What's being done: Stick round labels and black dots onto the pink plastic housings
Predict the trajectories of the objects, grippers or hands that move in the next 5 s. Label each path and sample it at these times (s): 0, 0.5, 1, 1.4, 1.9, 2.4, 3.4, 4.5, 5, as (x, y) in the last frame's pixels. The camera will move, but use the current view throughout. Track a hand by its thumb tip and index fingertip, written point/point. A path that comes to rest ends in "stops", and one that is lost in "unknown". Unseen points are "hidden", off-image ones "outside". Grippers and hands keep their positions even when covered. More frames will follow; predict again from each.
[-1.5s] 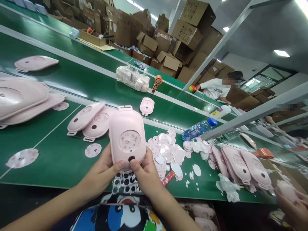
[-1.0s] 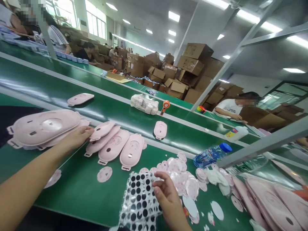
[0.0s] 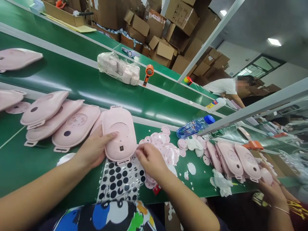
pink plastic housing: (119, 133) (121, 162) (120, 161) (121, 157) (112, 160) (108, 162) (118, 174) (117, 189) (119, 185)
black dot sticker: hidden hidden hidden (130, 173) (129, 171) (128, 178) (114, 183) (114, 196) (114, 197)
left hand: (121, 129)/(118, 117) (118, 155)/(120, 143) (118, 156)/(118, 140) (119, 157)/(108, 134) (114, 158)/(98, 133) (107, 162)/(98, 136) (114, 165)/(116, 143) (119, 167)/(120, 148) (120, 165)/(121, 147)
right hand: (133, 154)/(132, 152) (134, 168)/(130, 167) (140, 162)/(139, 165) (133, 178)/(134, 179) (133, 176)/(133, 178) (125, 179)/(139, 153) (164, 150)/(162, 148) (129, 178)/(126, 169) (123, 177)/(148, 143)

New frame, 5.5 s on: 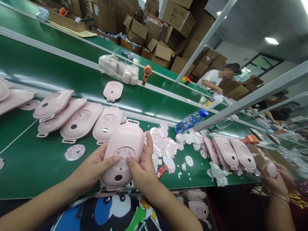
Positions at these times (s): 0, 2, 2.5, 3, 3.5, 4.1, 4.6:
pink plastic housing: (123, 154) (185, 108) stops
pink plastic housing: (113, 90) (138, 95) (115, 136) (122, 145) (123, 146) (125, 145) (118, 139)
black dot sticker: hidden hidden hidden hidden hidden (131, 157) (128, 164)
left hand: (121, 154)/(122, 139) (144, 95)/(138, 95) (115, 137)/(111, 128) (121, 153)/(117, 137) (123, 153)/(118, 140) (123, 166)/(116, 143) (122, 162)/(110, 138)
right hand: (128, 158)/(148, 134) (159, 141)/(157, 134) (144, 162)/(140, 163) (145, 160)/(140, 161) (148, 159)/(149, 161) (135, 160)/(140, 158) (132, 167)/(137, 169)

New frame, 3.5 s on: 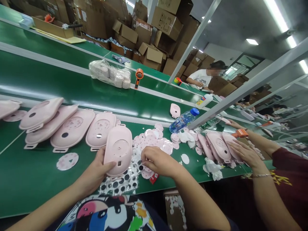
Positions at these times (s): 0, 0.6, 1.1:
pink plastic housing: (118, 150) (118, 150) (110, 145)
black dot sticker: hidden (125, 160) (123, 167)
left hand: (118, 157)/(112, 144) (119, 170)/(110, 148) (116, 166)/(104, 143)
right hand: (144, 161)/(144, 163) (129, 163)/(134, 161) (127, 170)/(132, 171)

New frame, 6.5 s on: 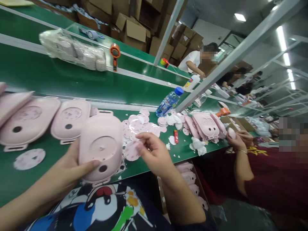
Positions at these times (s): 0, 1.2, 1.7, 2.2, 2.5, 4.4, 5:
pink plastic housing: (101, 146) (94, 156) (95, 156) (98, 156) (95, 146) (128, 89) (128, 89)
pink plastic housing: hidden outside outside outside outside (90, 64) (95, 131)
black dot sticker: (103, 168) (99, 177) (101, 180) (103, 181) (100, 167) hidden hidden
round pink patterned label: (132, 150) (101, 154) (101, 158) (102, 159) (99, 147) hidden hidden
left hand: (103, 156)/(96, 134) (95, 153)/(94, 139) (93, 156)/(92, 138) (95, 158)/(90, 138) (91, 146)/(89, 130) (99, 75)/(96, 73) (106, 136)/(100, 125)
right hand: (141, 144)/(137, 137) (124, 148)/(122, 136) unknown

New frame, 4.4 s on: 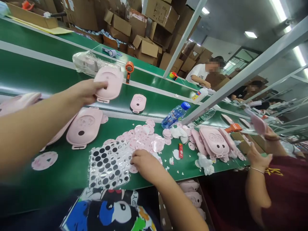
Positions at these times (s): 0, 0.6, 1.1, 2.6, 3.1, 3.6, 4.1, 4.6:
pink plastic housing: (109, 83) (106, 141) (103, 143) (49, 160) (40, 160) (85, 150) (99, 151) (104, 151)
black dot sticker: hidden hidden hidden (99, 172) (100, 172) (104, 172) (104, 167) (112, 171)
left hand: (114, 90)/(112, 87) (114, 144)/(109, 133) (113, 149)/(107, 137) (87, 175)/(81, 140) (89, 178)/(89, 145) (91, 168)/(88, 140) (100, 159)/(98, 138) (108, 167)/(103, 139)
right hand: (136, 163)/(131, 165) (135, 162)/(133, 164) (133, 159)/(130, 161) (101, 177)/(106, 177) (102, 173)/(107, 176) (97, 175)/(110, 154) (156, 160)/(152, 156) (147, 158)/(146, 159)

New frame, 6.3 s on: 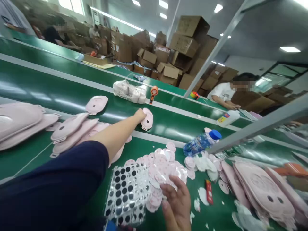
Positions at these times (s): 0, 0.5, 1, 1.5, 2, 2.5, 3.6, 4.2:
pink plastic housing: (147, 119) (154, 126) stops
pink plastic housing: (96, 105) (107, 123) (118, 141) (128, 159) (123, 159) (120, 160) (128, 172) (129, 176)
black dot sticker: hidden hidden hidden hidden (135, 190) (134, 191) (122, 200) (128, 210)
round pink patterned label: hidden hidden hidden hidden hidden hidden (173, 194) (139, 185)
right hand: (166, 196)/(176, 180) (172, 215)/(170, 203) (137, 202)/(135, 205) (137, 208)/(135, 212) (138, 197)/(138, 197) (137, 196)/(136, 200) (181, 199)/(175, 198) (139, 197)/(143, 205)

